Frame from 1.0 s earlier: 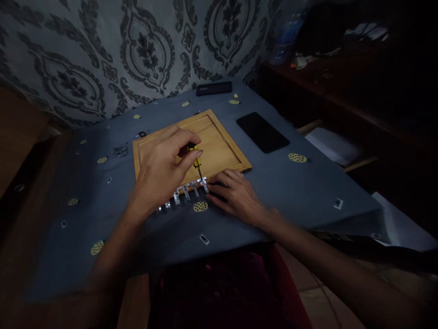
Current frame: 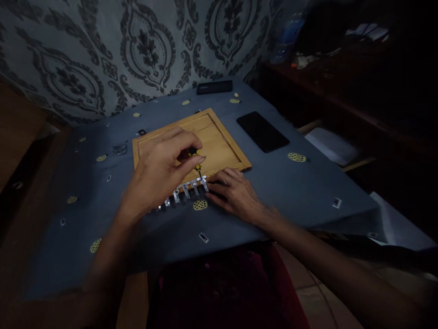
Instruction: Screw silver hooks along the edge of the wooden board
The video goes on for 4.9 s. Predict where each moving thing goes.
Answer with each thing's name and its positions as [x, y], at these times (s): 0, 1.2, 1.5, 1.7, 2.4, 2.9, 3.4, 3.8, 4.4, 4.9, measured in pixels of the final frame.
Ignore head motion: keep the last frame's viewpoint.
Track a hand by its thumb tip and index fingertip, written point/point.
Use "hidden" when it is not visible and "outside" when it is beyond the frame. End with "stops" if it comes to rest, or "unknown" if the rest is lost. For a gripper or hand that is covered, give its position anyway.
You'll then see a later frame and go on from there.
yellow and black screwdriver: [197, 164] [198, 161] [191, 156] [194, 160] [197, 162] stops
left hand: [203, 156]/[204, 155] [200, 152]/[208, 150] [189, 145]/[197, 142] [194, 149]/[201, 147] [199, 150]/[203, 150] [200, 148]/[201, 147] [208, 150]/[204, 151] [201, 149]/[205, 148] [195, 154]/[209, 148] [203, 154]/[208, 151]

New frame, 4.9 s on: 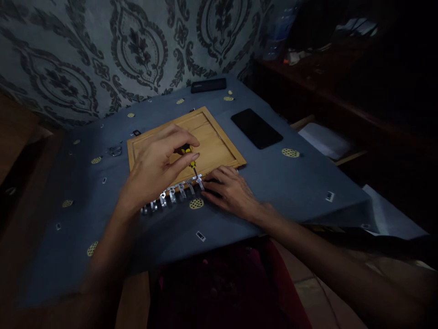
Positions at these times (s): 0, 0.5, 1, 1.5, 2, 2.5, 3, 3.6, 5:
left hand: [196, 153]/[200, 149] [195, 153]/[199, 146] [189, 149]/[192, 139] [192, 152]/[197, 143] [193, 155]/[196, 141] [192, 153]/[199, 144] [193, 155]/[202, 147] [194, 157]/[204, 152] [194, 157]/[202, 147]

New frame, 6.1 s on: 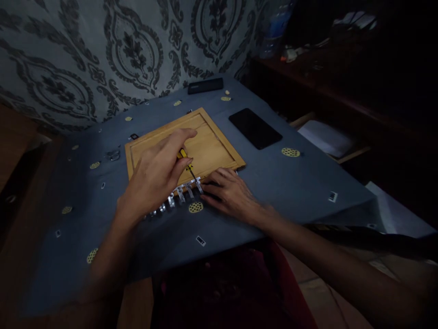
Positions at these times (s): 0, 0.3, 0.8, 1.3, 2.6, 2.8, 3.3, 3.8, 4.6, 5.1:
left hand: [186, 156]/[198, 135] [186, 160]/[203, 139] [191, 158]/[195, 150] [190, 162]/[198, 149] [192, 154]/[190, 146] [192, 156]/[190, 146] [192, 156]/[193, 147] [195, 157]/[198, 146] [190, 153]/[194, 149] [186, 152]/[192, 147]

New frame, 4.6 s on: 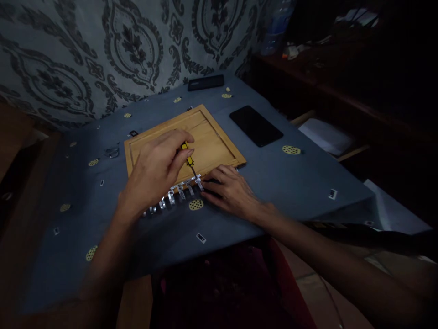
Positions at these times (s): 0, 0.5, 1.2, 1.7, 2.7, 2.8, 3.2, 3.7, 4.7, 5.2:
left hand: [191, 149]/[195, 145] [187, 147]/[193, 142] [191, 152]/[189, 151] [191, 153]/[188, 153] [185, 153]/[181, 155] [185, 153]/[181, 154] [189, 153]/[184, 153] [192, 161]/[187, 163] [195, 154]/[186, 157] [196, 156]/[187, 158]

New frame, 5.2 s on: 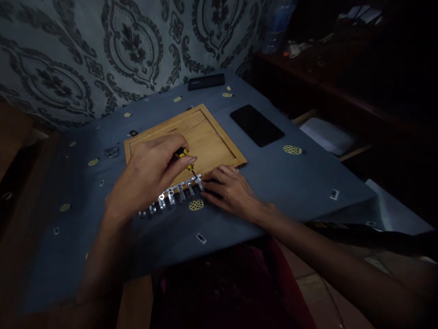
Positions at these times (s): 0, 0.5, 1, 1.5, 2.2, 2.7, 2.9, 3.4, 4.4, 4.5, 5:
yellow and black screwdriver: [188, 164] [187, 165] [188, 163] [187, 161] [189, 162] [189, 163] [180, 157] [187, 160] [191, 162] stops
left hand: [196, 156]/[188, 158] [196, 156]/[189, 161] [192, 154]/[189, 155] [188, 155]/[193, 153] [194, 152]/[199, 153] [191, 156]/[202, 155] [183, 145]/[192, 143] [189, 151]/[196, 149] [196, 153]/[200, 153] [195, 153]/[201, 152] [196, 155]/[200, 148]

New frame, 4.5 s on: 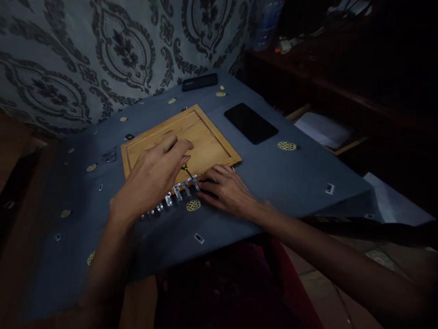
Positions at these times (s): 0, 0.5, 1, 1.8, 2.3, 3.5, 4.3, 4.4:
left hand: [187, 154]/[193, 153] [188, 157]/[192, 150] [178, 154]/[177, 158] [181, 155]/[176, 159] [181, 156]/[175, 160] [176, 156]/[175, 159] [178, 158]/[175, 162] [178, 158]/[175, 163]

